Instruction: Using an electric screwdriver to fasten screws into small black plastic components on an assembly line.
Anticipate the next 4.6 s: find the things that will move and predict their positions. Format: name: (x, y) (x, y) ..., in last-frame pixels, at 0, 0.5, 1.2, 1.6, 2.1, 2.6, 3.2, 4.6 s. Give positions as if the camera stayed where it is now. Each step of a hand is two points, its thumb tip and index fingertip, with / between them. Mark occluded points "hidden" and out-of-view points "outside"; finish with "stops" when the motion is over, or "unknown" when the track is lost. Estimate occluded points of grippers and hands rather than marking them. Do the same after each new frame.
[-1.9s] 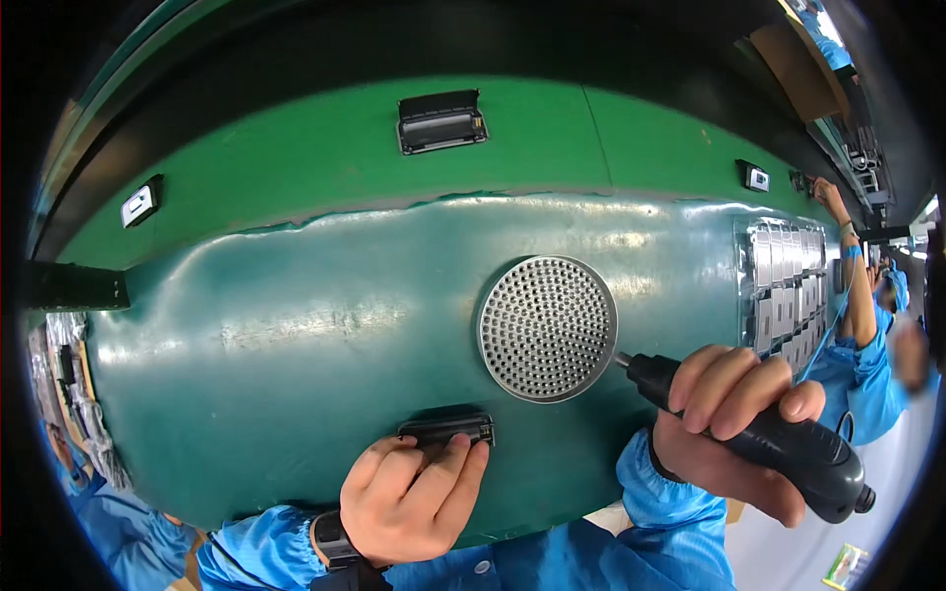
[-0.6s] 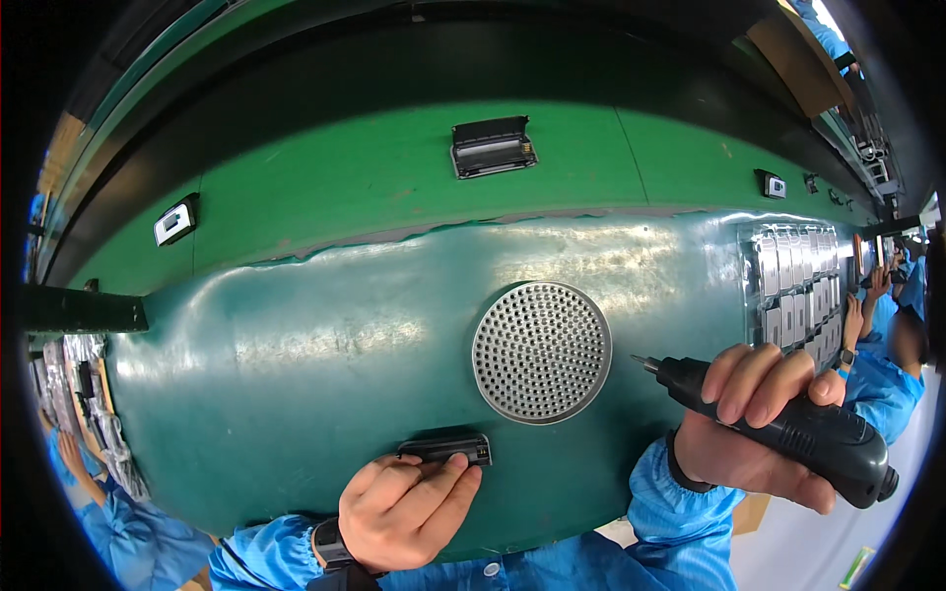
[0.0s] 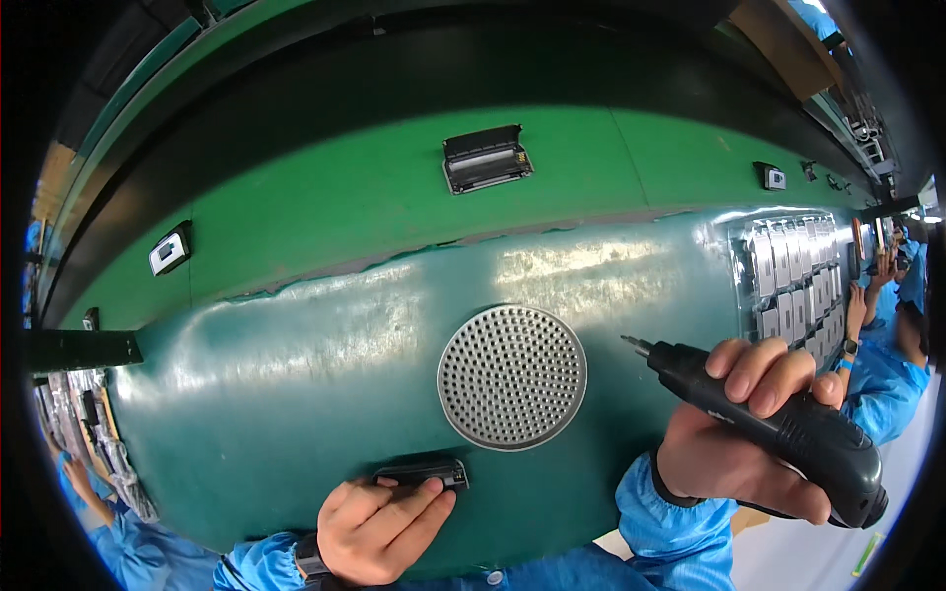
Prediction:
black electric screwdriver: (766, 421) (720, 417) (711, 376) (736, 478) (598, 536) (527, 543) (506, 537) outside
black plastic housing: (421, 476) (390, 481) (353, 503) (326, 570) (305, 522) (290, 493) (278, 490) (269, 481)
left hand: (417, 520)/(441, 498) (395, 524)/(411, 511) (378, 498)/(389, 492) (375, 485)/(388, 479) (399, 510)/(397, 490) (373, 511)/(383, 492) (379, 515)/(371, 494) (364, 518)/(349, 523)
right hand: (807, 545)/(831, 387) (766, 537)/(781, 390) (685, 431)/(722, 305) (771, 584)/(812, 403) outside/(573, 463) outside/(521, 492) outside/(485, 483) outside

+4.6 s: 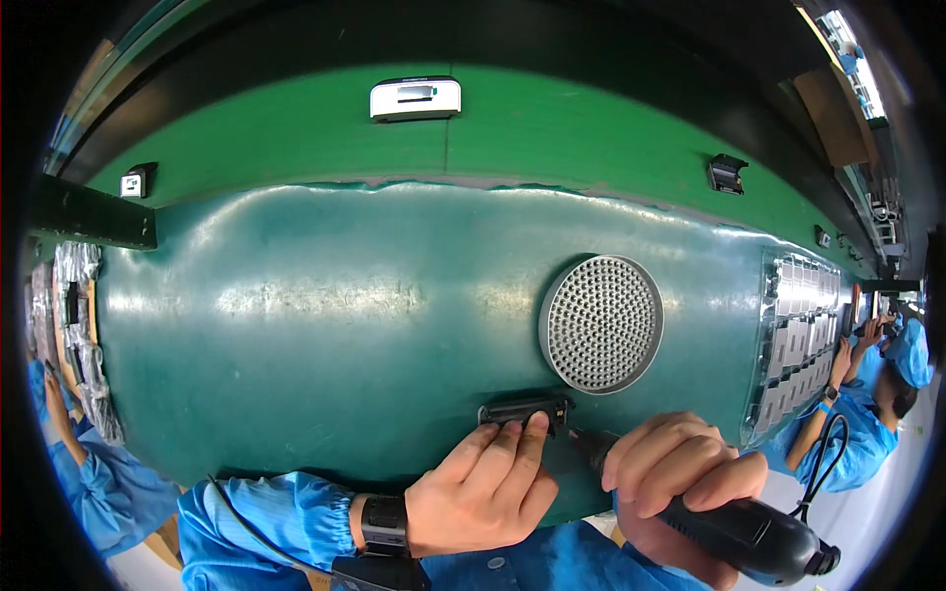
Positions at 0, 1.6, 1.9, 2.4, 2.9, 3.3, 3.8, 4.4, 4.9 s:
black electric screwdriver: (702, 510) (786, 357) stops
black plastic housing: (523, 412) (375, 227) (467, 241) stops
left hand: (527, 471)/(510, 477) (394, 331)/(379, 337) (488, 380)/(468, 383) (514, 382)/(514, 368) (529, 370)/(541, 338) (569, 376)/(586, 358) (551, 339)/(558, 311) (553, 346)/(558, 321) (556, 325)/(562, 303)
right hand: outside/(719, 488) (576, 449)/(583, 446) (602, 451)/(606, 443) unknown

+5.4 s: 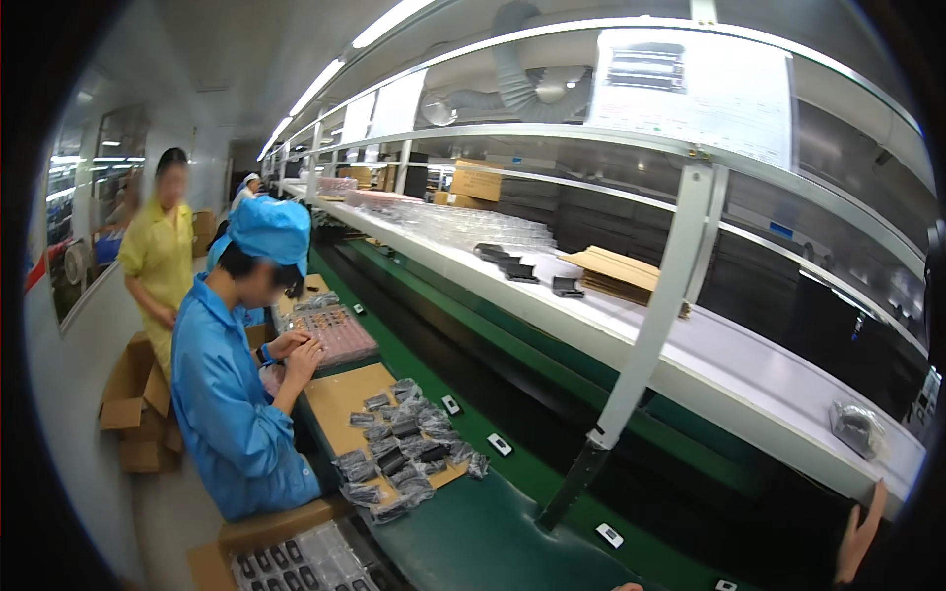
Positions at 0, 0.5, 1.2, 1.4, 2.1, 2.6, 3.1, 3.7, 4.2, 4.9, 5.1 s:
right hand: (866, 507)/(882, 483) outside outside outside unknown

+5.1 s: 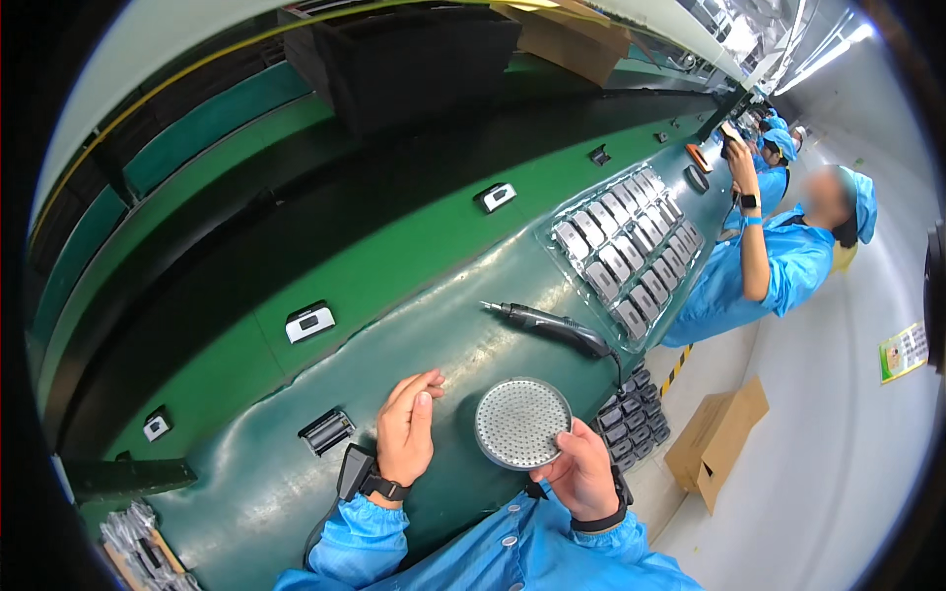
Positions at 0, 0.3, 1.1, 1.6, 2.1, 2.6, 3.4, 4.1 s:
round perforated screw tray: (523, 424) (540, 426) (549, 392) (553, 395) (568, 379) (525, 407) (516, 419) (524, 425)
right hand: (562, 433)/(549, 427) (576, 452)/(569, 436) (592, 409)/(563, 406) (587, 417)/(566, 414) (540, 411)/(549, 393) (511, 444)/(517, 422) (549, 416)/(533, 412) (532, 431)/(527, 427)

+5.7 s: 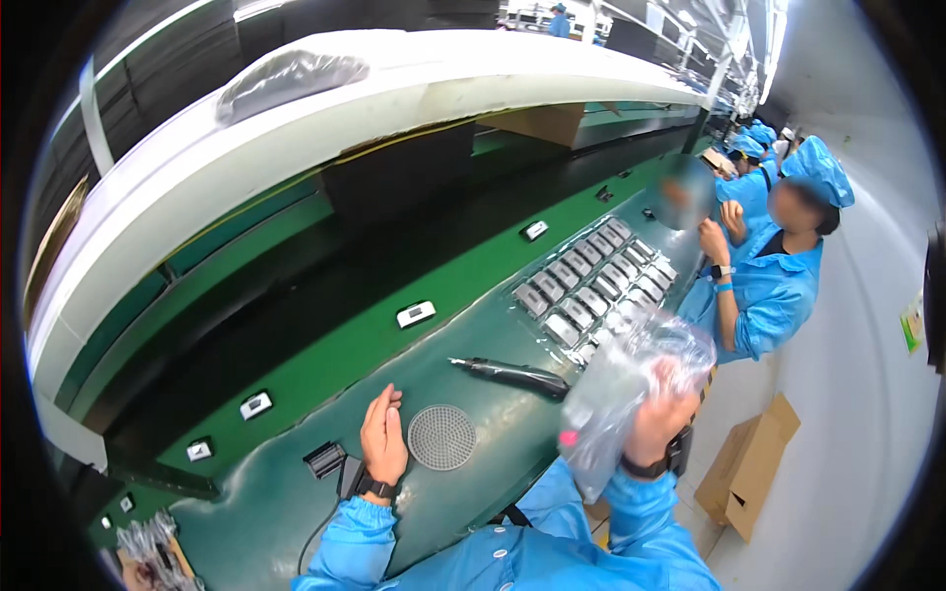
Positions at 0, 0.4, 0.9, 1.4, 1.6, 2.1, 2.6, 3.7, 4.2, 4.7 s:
clear zip bag of screws: (628, 399) (520, 434) (529, 422) (514, 412) (515, 431) (573, 409) (531, 401) (455, 430) (439, 441) (432, 443)
left hand: (392, 409)/(392, 387) (448, 451)/(423, 400) (537, 449)/(524, 436) (523, 456)/(512, 432) (480, 486)/(499, 425) (534, 451)/(534, 430) (477, 431)/(468, 418) (435, 459)/(456, 446) (436, 473)/(456, 461) (445, 476)/(461, 459)
right hand: (663, 365)/(656, 364) (532, 429)/(538, 419) (487, 485)/(529, 437) (530, 457)/(550, 415) (539, 461)/(540, 407) (530, 479)/(550, 435) (580, 455)/(592, 436) (597, 437)/(597, 430) (594, 443)/(594, 438) (590, 444)/(588, 438)

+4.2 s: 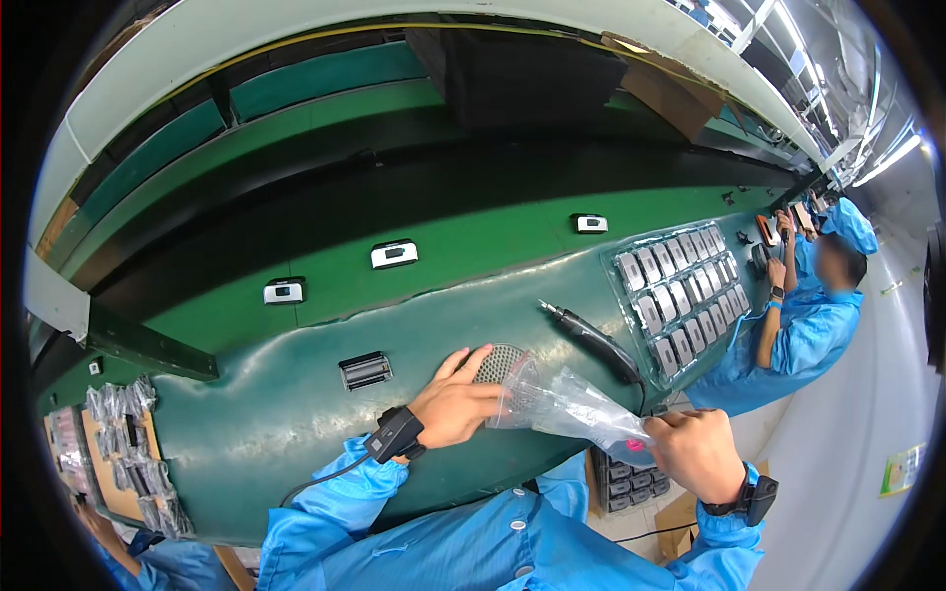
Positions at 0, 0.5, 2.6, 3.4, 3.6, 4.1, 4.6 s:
left hand: (477, 416)/(505, 410) (487, 422)/(510, 410) (489, 418)/(511, 410) (498, 420)/(522, 409) (501, 420)/(524, 404) (497, 420)/(514, 398) (467, 446)/(473, 452)
right hand: (658, 441)/(660, 436) (656, 441)/(657, 435) (658, 435)/(662, 430) (678, 439)/(677, 424) (683, 440)/(680, 426) (678, 447)/(676, 432) (670, 443)/(669, 434)

